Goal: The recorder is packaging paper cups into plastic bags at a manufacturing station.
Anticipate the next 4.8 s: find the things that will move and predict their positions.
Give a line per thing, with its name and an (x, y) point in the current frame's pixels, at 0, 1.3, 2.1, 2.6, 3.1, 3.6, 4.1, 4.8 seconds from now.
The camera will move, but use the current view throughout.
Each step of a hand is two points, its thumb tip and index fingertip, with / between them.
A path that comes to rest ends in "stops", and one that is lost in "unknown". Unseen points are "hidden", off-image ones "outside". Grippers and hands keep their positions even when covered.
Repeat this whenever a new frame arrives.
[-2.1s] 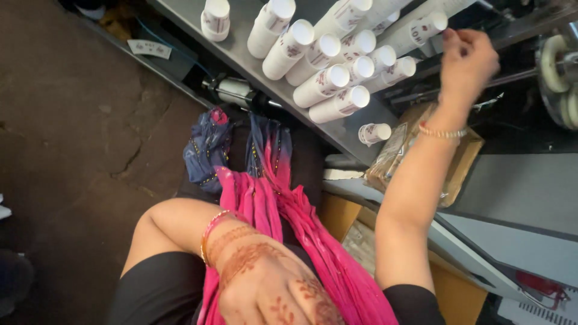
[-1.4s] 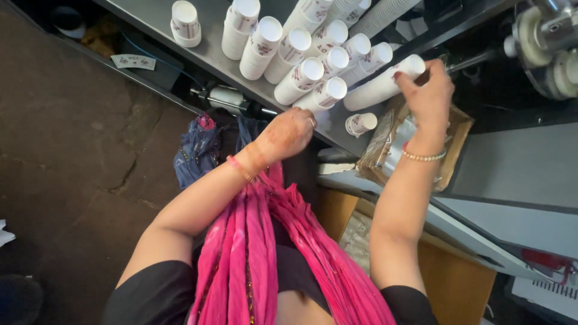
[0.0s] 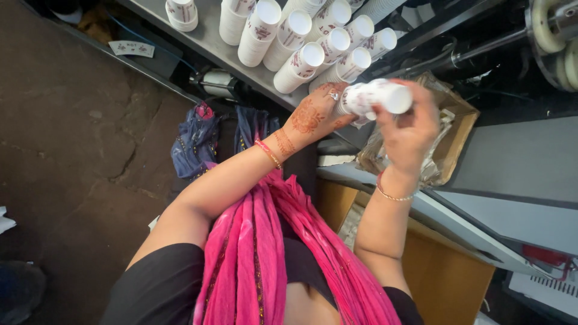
stack of white printed paper cups: (370, 97) (362, 107) (373, 101) (341, 113) (337, 108) (341, 114) (373, 113) (347, 111)
left hand: (354, 117)/(349, 85) (342, 123)/(339, 95) (337, 119)/(336, 94) (323, 131)/(321, 106) (313, 125)/(305, 110) (332, 131)/(328, 104) (330, 129)/(330, 100) (326, 127)/(325, 104)
right hand: (371, 107)/(396, 86) (355, 118)/(377, 92) (384, 111)/(409, 90) (341, 130)/(345, 95) (333, 119)/(348, 94) (329, 130)/(344, 99) (372, 124)/(405, 102) (340, 127)/(353, 96)

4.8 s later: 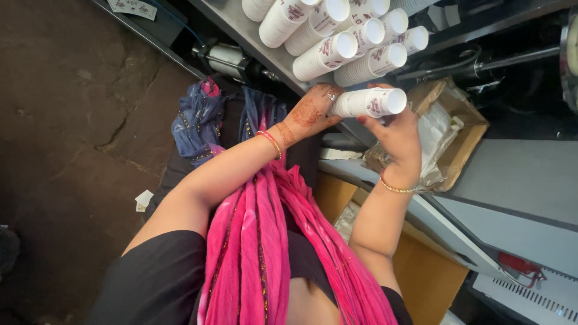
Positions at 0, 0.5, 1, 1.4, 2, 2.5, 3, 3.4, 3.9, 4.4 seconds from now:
stack of white printed paper cups: (367, 103) (348, 86) (343, 81) (344, 82) (365, 55) stops
stack of white printed paper cups: hidden hidden hidden hidden outside outside (431, 71) (334, 85) (328, 84) (318, 85)
left hand: (340, 117)/(344, 93) (316, 106)/(316, 88) (332, 93)/(320, 101) (336, 93)/(326, 107) (352, 107)/(348, 104) (353, 108)/(350, 108) (328, 113)/(330, 110) (289, 103)/(292, 99) (313, 95)/(304, 101) (314, 100)/(306, 111)
right hand: (360, 120)/(378, 88) (351, 100)/(371, 73) (344, 95)/(362, 65) (338, 93)/(359, 67) outside outside (373, 92)/(395, 65) (306, 104)/(321, 91) (327, 99)/(342, 77) (316, 97)/(334, 68)

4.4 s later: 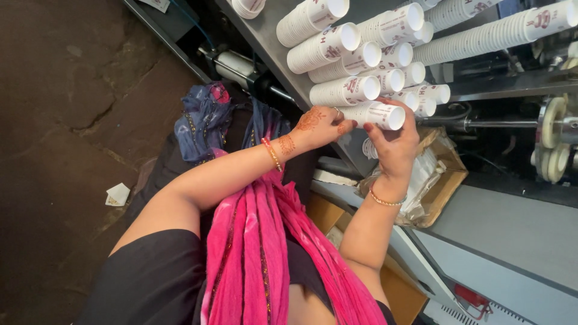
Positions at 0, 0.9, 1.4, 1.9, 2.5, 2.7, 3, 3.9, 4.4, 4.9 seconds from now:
stack of white printed paper cups: (370, 115) (402, 97) stops
stack of white printed paper cups: (492, 34) (492, 34) (518, 28) (559, 61) (369, 114) (374, 111) (382, 110) (380, 108) (383, 105) (387, 110)
left hand: (355, 125)/(340, 132) (356, 133)/(351, 133) (360, 136)/(356, 136) (357, 135)/(357, 133) (375, 81)/(375, 76) (374, 92)/(371, 83) (374, 91)/(371, 85) (354, 116)/(341, 125) (355, 112)/(345, 125) (340, 124)/(338, 124)
right hand: (365, 125)/(387, 102) (509, 97)/(539, 86) (506, 26)/(545, 9) (507, 72)/(553, 57) (340, 126)/(351, 112) (339, 123)/(354, 108) (343, 124)/(351, 112) (372, 119)/(388, 92) (373, 115)/(391, 90) (433, 130)/(457, 111)

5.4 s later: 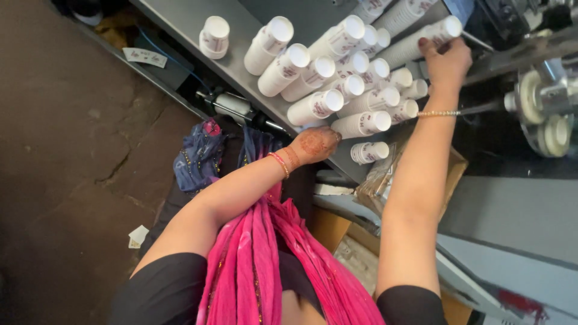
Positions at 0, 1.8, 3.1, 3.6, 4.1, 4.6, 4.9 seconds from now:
stack of white printed paper cups: hidden hidden hidden hidden hidden (340, 143) (365, 128)
left hand: (334, 146)/(334, 144) outside (373, 145)/(372, 141) (375, 142)/(374, 139) (378, 136)/(376, 135) (301, 113)/(298, 103) (328, 146)/(324, 122)
right hand: (424, 39)/(441, 37) (261, 160)/(262, 148) outside unknown

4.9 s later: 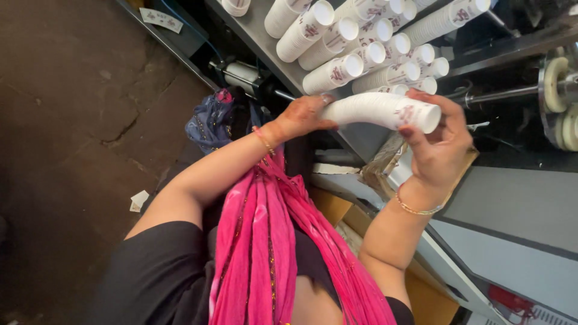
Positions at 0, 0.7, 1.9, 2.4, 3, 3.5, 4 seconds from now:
stack of white printed paper cups: (379, 110) (360, 93) (360, 72) stops
stack of white printed paper cups: hidden hidden outside outside (346, 103) (349, 92) (351, 89)
left hand: (335, 130)/(333, 105) (320, 112)/(329, 99) (331, 121)/(339, 114) (334, 122)/(338, 116) (303, 111)/(307, 109) (324, 98)/(319, 100) (337, 100)/(328, 113)
right hand: (400, 128)/(425, 97) (356, 109)/(384, 83) (484, 11)/outside (463, 14)/outside (327, 119)/(337, 106) (341, 113)/(351, 99) (350, 98)/(368, 83)

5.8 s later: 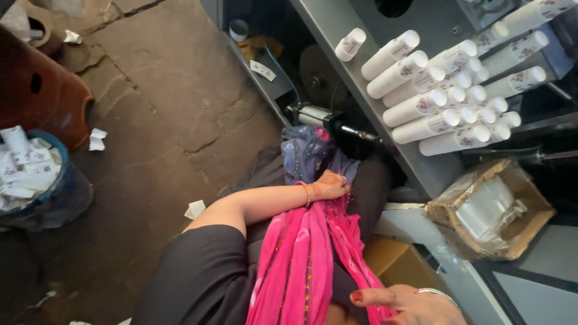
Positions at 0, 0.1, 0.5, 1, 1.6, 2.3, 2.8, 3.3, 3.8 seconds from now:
stack of white printed paper cups: (453, 141) (453, 141) (453, 141) (453, 141) (453, 141) (453, 141) (455, 152) (450, 145) (450, 145)
clear plastic bag: hidden hidden hidden hidden (488, 214) (429, 198) (404, 219) (387, 220) (407, 230)
left hand: (349, 189)/(340, 190) (348, 186)/(339, 188) (331, 194)/(323, 198) (321, 205)/(316, 208) (320, 211)/(317, 207) (432, 177)/(435, 177) (384, 198)/(383, 197) (398, 200)/(413, 189) (403, 207)/(397, 208)

